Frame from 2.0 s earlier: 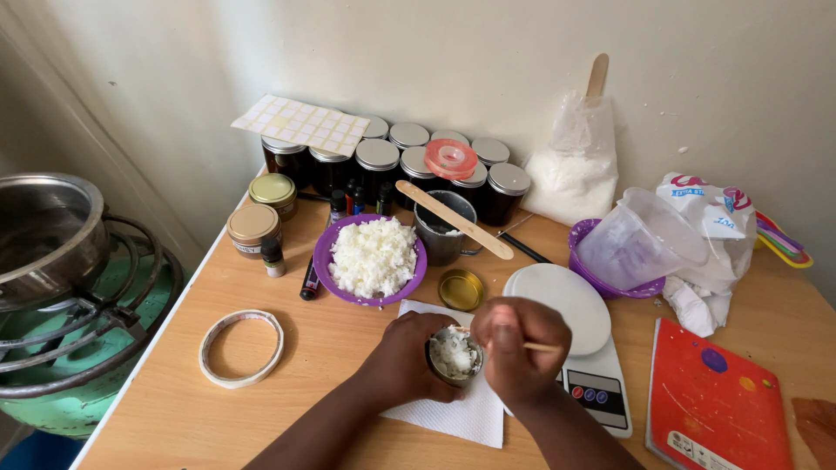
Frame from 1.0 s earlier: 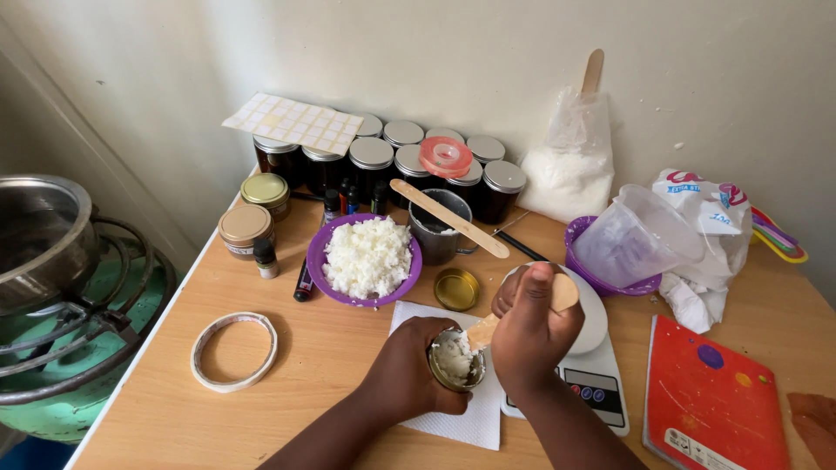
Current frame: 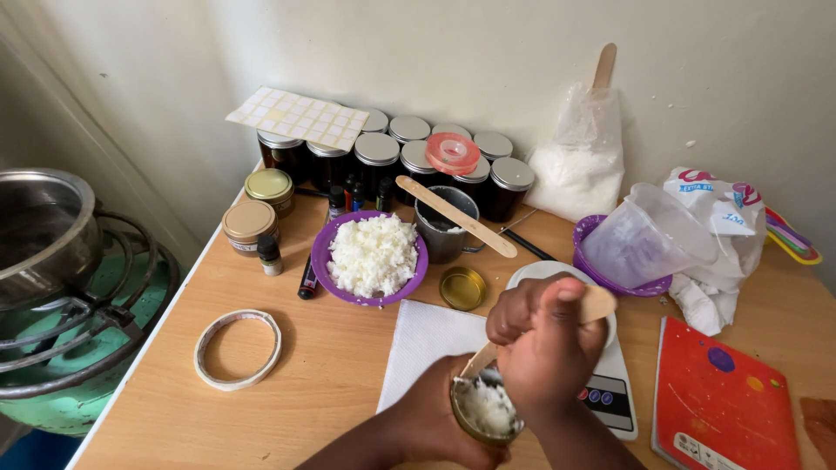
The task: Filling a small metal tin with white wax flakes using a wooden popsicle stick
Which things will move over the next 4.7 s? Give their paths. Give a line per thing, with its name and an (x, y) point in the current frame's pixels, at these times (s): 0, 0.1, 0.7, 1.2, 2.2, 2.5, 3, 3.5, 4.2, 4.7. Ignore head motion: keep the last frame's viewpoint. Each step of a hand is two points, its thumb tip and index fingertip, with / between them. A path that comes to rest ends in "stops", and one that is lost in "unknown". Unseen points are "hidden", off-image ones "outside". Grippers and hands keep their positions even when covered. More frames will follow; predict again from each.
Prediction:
small round gold metal tin: (486, 409) (471, 376) (461, 363) (460, 358) (479, 389) (484, 395) (489, 410) (490, 422) (469, 382) (473, 391)
wooden popsicle stick with waxy tip: (536, 336) (526, 319) (577, 312) (554, 340) (579, 317) (568, 326) (563, 330) (566, 327) (552, 366) (570, 378)
left hand: (497, 447)/(494, 398) (491, 427)/(485, 376) (486, 404)/(477, 349) (483, 396)/(469, 351) (508, 431)/(495, 372) (510, 444)/(500, 384) (516, 457)/(505, 402) (517, 469)/(516, 415) (496, 424)/(482, 352) (504, 426)/(486, 355)
right hand: (565, 283)/(539, 323) (559, 284)/(533, 327) (627, 269)/(590, 313) (570, 322)/(555, 352) (643, 246)/(612, 299) (620, 255)/(595, 313) (611, 260)/(591, 318) (630, 246)/(592, 309) (570, 375)/(549, 388) (614, 359)/(580, 392)

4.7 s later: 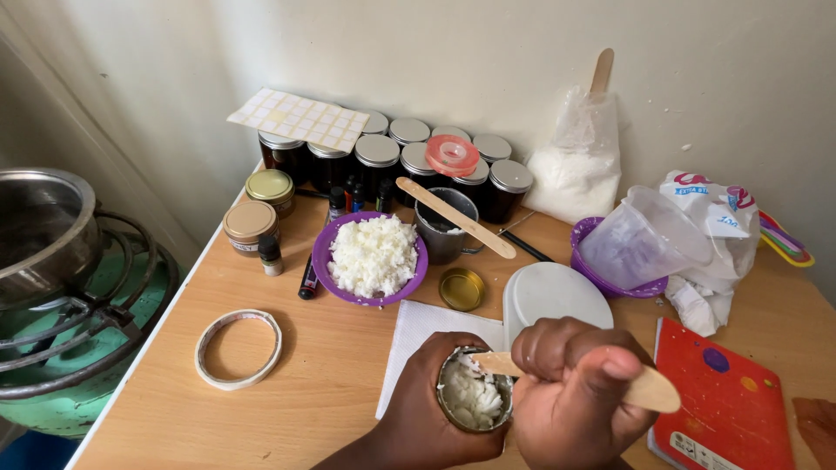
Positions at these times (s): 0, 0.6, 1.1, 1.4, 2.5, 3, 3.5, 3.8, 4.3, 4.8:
small round gold metal tin: (474, 390) (487, 416) (458, 361) (468, 374) (487, 408) (490, 430) (489, 452) (488, 462) (463, 372) (471, 380)
wooden popsicle stick with waxy tip: (572, 376) (546, 335) (578, 336) (589, 333) (584, 331) (580, 338) (573, 355) (538, 369) (604, 343) (571, 353)
left hand: (505, 426)/(487, 356) (513, 437)/(517, 397) (496, 388)/(464, 330) (508, 405)/(481, 349) (519, 453)/(503, 389) (514, 460)/(511, 415) outside/(522, 427) outside/(508, 401) (501, 408)/(475, 344) (499, 412)/(476, 341)
right hand: (616, 356)/(582, 390) (605, 292)/(565, 339) (655, 302)/(605, 331) (673, 288)/(614, 324) (662, 262)/(618, 315) (656, 263)/(609, 315) (650, 271)/(602, 331) (617, 273)/(580, 338) (699, 299)/(630, 343) (615, 318)/(585, 358)

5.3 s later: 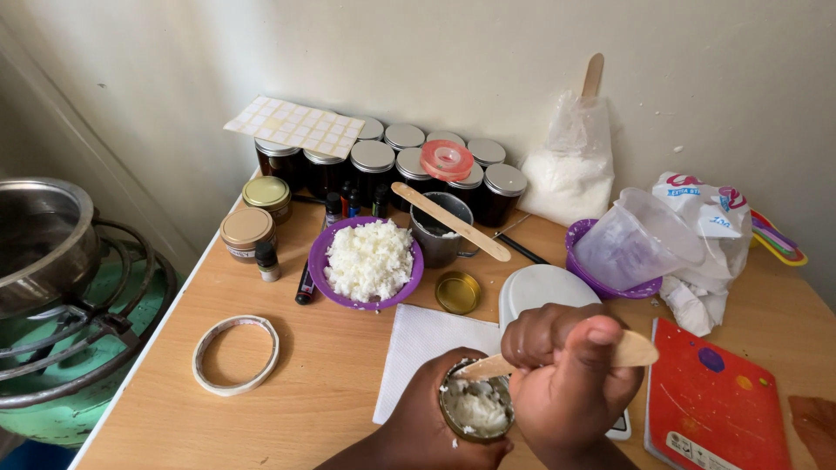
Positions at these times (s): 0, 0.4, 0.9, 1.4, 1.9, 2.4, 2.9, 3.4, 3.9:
small round gold metal tin: (477, 402) (475, 386) (470, 377) (471, 377) (475, 387) (485, 415) (493, 448) (486, 377) (475, 388)
wooden popsicle stick with waxy tip: (555, 359) (571, 332) (557, 337) (578, 353) (589, 378) (607, 370) (577, 365) (624, 350) (593, 391)
left hand: (509, 445)/(495, 383) (501, 434)/(465, 355) (506, 431)/(480, 357) (503, 412)/(477, 349) (510, 428)/(485, 361) (510, 457)/(508, 387) outside/(527, 406) (482, 431)/(496, 349) (503, 438)/(487, 366)
right hand: (604, 323)/(574, 365) (624, 286)/(590, 333) (596, 292)/(570, 337) (633, 314)/(597, 354) (658, 360)/(608, 380) (704, 341)/(631, 376) (677, 294)/(619, 350) (712, 323)/(641, 362) (659, 379)/(604, 400)

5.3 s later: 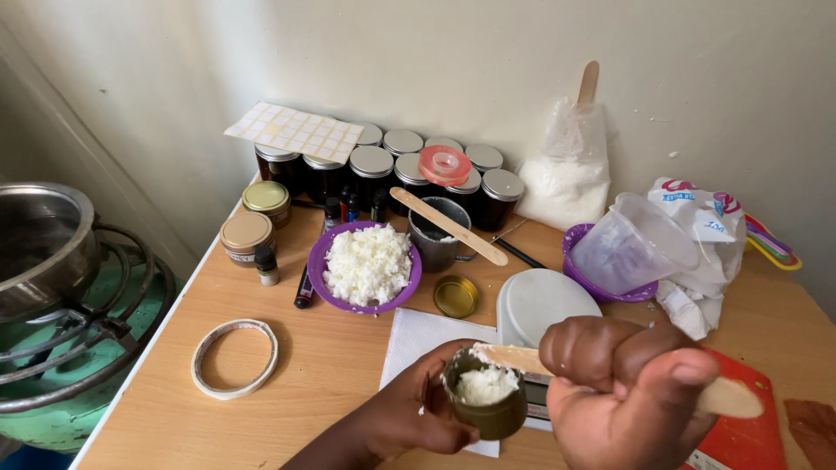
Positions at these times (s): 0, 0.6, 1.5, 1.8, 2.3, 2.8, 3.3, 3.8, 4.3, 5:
small round gold metal tin: (486, 393) (474, 416) (476, 396) (471, 389) (457, 379) (478, 408) (479, 448) (481, 409) (484, 435) (477, 433)
wooden popsicle stick with waxy tip: (615, 377) (599, 414) (631, 375) (564, 376) (564, 366) (557, 352) (530, 370) (571, 345) (552, 357) (574, 364)
left hand: (476, 446)/(494, 357) outside/(501, 389) (506, 447)/(491, 381) (496, 427)/(477, 368) (472, 404)/(449, 344) (509, 435)/(490, 390) (504, 461)/(505, 413) (466, 461)/(484, 371) (501, 468)/(510, 393) (484, 465)/(503, 418)
right hand: (697, 365)/(634, 391) (699, 422)/(613, 428) (716, 343)/(646, 384) (588, 359)/(563, 392) (620, 341)/(574, 361) (609, 308)/(569, 337) (567, 306)/(530, 341) (620, 304)/(576, 344) (594, 294)/(557, 332) (682, 327)/(610, 371)

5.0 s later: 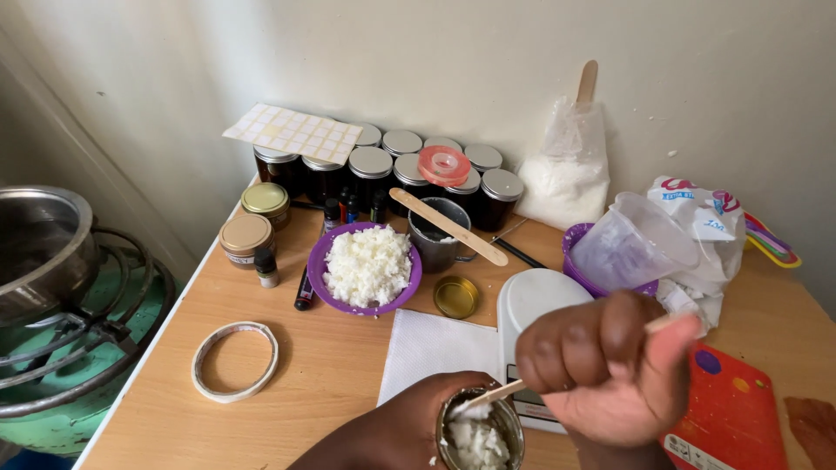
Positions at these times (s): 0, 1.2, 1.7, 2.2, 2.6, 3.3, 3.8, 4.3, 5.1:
small round gold metal tin: (479, 433) (449, 375) (436, 356) (439, 375) (403, 340) (355, 241) (367, 222) (365, 219) (352, 219)
wooden popsicle stick with waxy tip: (575, 364) (493, 316) (493, 299) (509, 332) (494, 347) (409, 296) (443, 238) (447, 248) (450, 244)
left hand: (486, 466)/(505, 419) (458, 409)/(452, 347) (448, 380)/(441, 322) (454, 410)/(457, 351) (433, 364)/(414, 307) (358, 287)/(367, 218) (359, 230)/(385, 194) (360, 218)/(385, 203) (353, 216)/(367, 191)
right hand: (682, 326)/(611, 370) (514, 247)/(506, 282) (504, 249)/(504, 276) (575, 267)/(551, 316) (575, 311)/(526, 354) (397, 318)/(397, 313) (425, 239)/(428, 240) (445, 245)/(445, 244) (452, 240)/(452, 240)

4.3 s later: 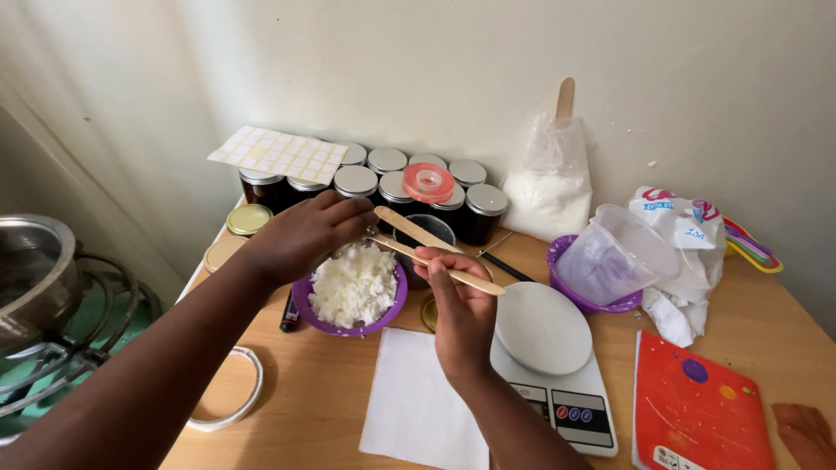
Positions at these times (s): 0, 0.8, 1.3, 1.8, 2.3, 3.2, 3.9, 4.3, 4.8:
small round gold metal tin: (355, 236) (342, 236) (338, 239) (356, 249) (355, 256) (361, 243) (345, 240) (345, 235) (333, 228)
wooden popsicle stick with waxy tip: (436, 264) (439, 260) (429, 252) (419, 268) (426, 261) (436, 248) (447, 244) stops
left hand: (350, 235)/(375, 219) (343, 234)/(356, 208) (348, 257)/(349, 204) (366, 256)/(374, 214) (364, 250)/(372, 224) (361, 233)/(379, 214) (348, 231)/(365, 210) (341, 224)/(359, 204) (337, 258)/(341, 202)
right hand: (435, 262)/(434, 260) (441, 256)/(441, 256) (449, 253)/(439, 250) (413, 267)/(413, 265) (417, 259)/(416, 255) (445, 240)/(438, 240) (450, 242)/(448, 240) stops

